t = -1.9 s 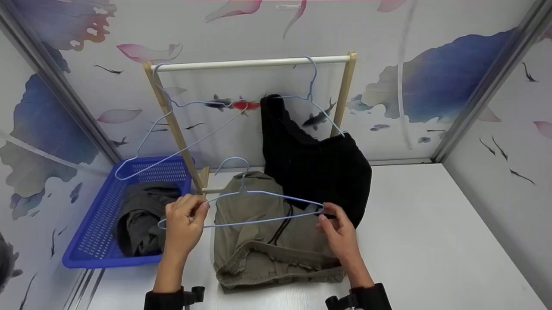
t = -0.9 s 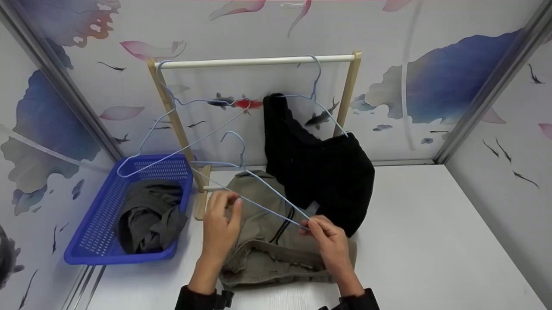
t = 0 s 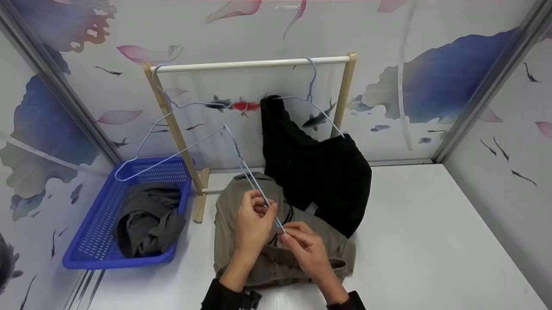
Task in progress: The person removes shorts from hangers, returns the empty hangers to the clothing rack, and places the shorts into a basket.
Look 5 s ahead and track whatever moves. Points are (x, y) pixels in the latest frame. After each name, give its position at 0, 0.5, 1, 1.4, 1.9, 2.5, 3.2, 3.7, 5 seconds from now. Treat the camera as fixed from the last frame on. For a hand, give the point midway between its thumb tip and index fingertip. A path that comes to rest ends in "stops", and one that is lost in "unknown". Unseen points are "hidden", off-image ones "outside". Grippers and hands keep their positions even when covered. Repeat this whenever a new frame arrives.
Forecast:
light blue wire hanger: (248, 175) (250, 171) (254, 171) (244, 158) (237, 144) (229, 135) (217, 124) (215, 118) (216, 123)
left hand: (275, 199) (263, 195) (250, 193) (234, 183) (220, 171) (210, 163) (199, 148) (198, 141) (198, 150)
right hand: (286, 234) (289, 232) (301, 228) (304, 226) (306, 225) (306, 226) (305, 227) (304, 229) (292, 236)

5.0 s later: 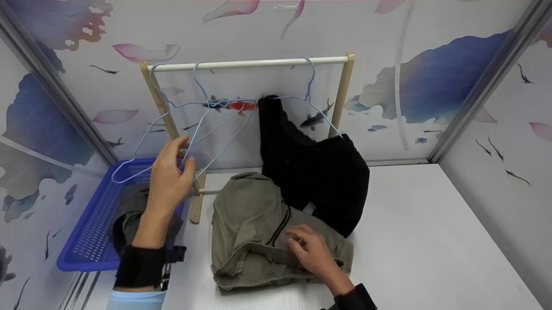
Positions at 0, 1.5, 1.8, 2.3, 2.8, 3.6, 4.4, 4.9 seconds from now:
left hand: (196, 150) (260, 214) (276, 225) (289, 245) (291, 259) (291, 247) (291, 247) (286, 251)
right hand: (290, 236) (321, 231) (321, 232) (319, 237) (316, 239) stops

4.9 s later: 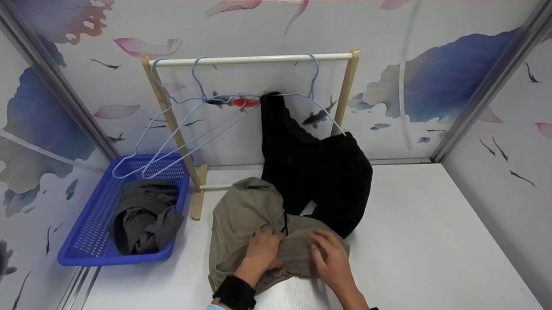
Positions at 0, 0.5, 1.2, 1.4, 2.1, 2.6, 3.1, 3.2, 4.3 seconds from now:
khaki shorts: (264, 232) (257, 235) (251, 236) (244, 235) (219, 223) (204, 219) (187, 211) (181, 209) (162, 211)
left hand: (286, 249) (272, 250) (253, 238) (244, 233) (210, 212) (187, 204) (160, 198) (153, 197) (136, 206)

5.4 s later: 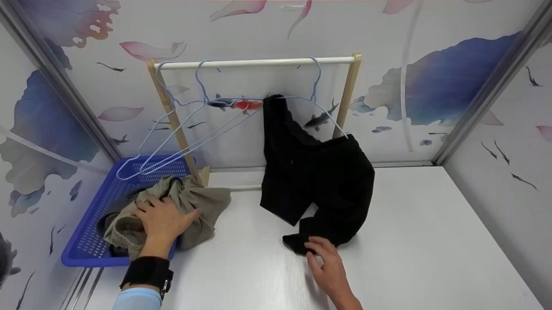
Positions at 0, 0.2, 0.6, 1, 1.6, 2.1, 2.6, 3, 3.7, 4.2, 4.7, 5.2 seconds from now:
khaki shorts: (167, 213) (167, 212) (166, 210) (154, 209) (140, 213) (143, 214) (139, 216) stops
left hand: (187, 204) (188, 203) (180, 200) (150, 194) (119, 199) (150, 211) (170, 206) (199, 207) (245, 195) (265, 187) (278, 187) (283, 188)
right hand: (310, 248) (309, 248) (311, 247) (311, 247) (312, 242) (309, 237) (310, 231) (313, 226) (325, 208) (337, 192) (352, 173) (362, 162)

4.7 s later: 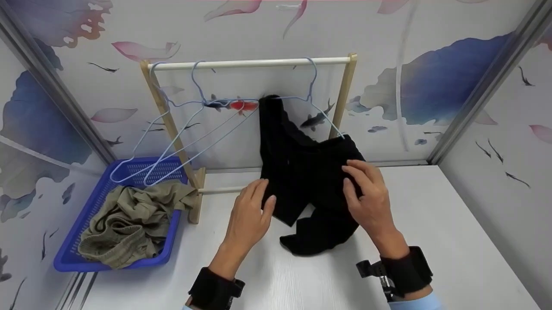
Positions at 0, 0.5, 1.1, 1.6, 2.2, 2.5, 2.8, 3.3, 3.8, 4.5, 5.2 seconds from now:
black shorts: (316, 173) (316, 173) (314, 174) (314, 175) (316, 174) (316, 173) (317, 174) (317, 186) (317, 202) (305, 213) (295, 218)
light blue wire hanger: (309, 102) (309, 102) (307, 101) (307, 102) (318, 100) (325, 97) (327, 98) (323, 113) (312, 135) (295, 166) (283, 184)
left hand: (275, 188) (280, 189) (279, 192) (276, 193) (270, 193) (268, 194) (267, 195) (265, 197) (260, 202) (248, 206) (238, 200)
right hand: (348, 174) (359, 162) (351, 159) (351, 162) (365, 162) (370, 161) (373, 164) (369, 174) (363, 189) (347, 208) (342, 221)

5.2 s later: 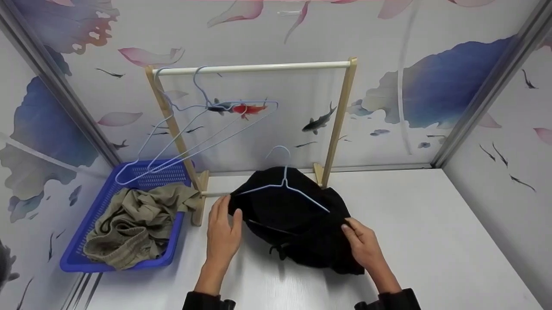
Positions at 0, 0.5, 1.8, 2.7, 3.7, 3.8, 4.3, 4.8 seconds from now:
black shorts: (297, 220) (294, 223) (289, 226) stops
light blue wire hanger: (285, 187) (282, 193) (287, 200) (288, 207) (291, 209) (291, 209) (294, 209) (296, 212)
left hand: (239, 202) (237, 200) (238, 206) (231, 207) (222, 206) (221, 207) (214, 200) (208, 204)

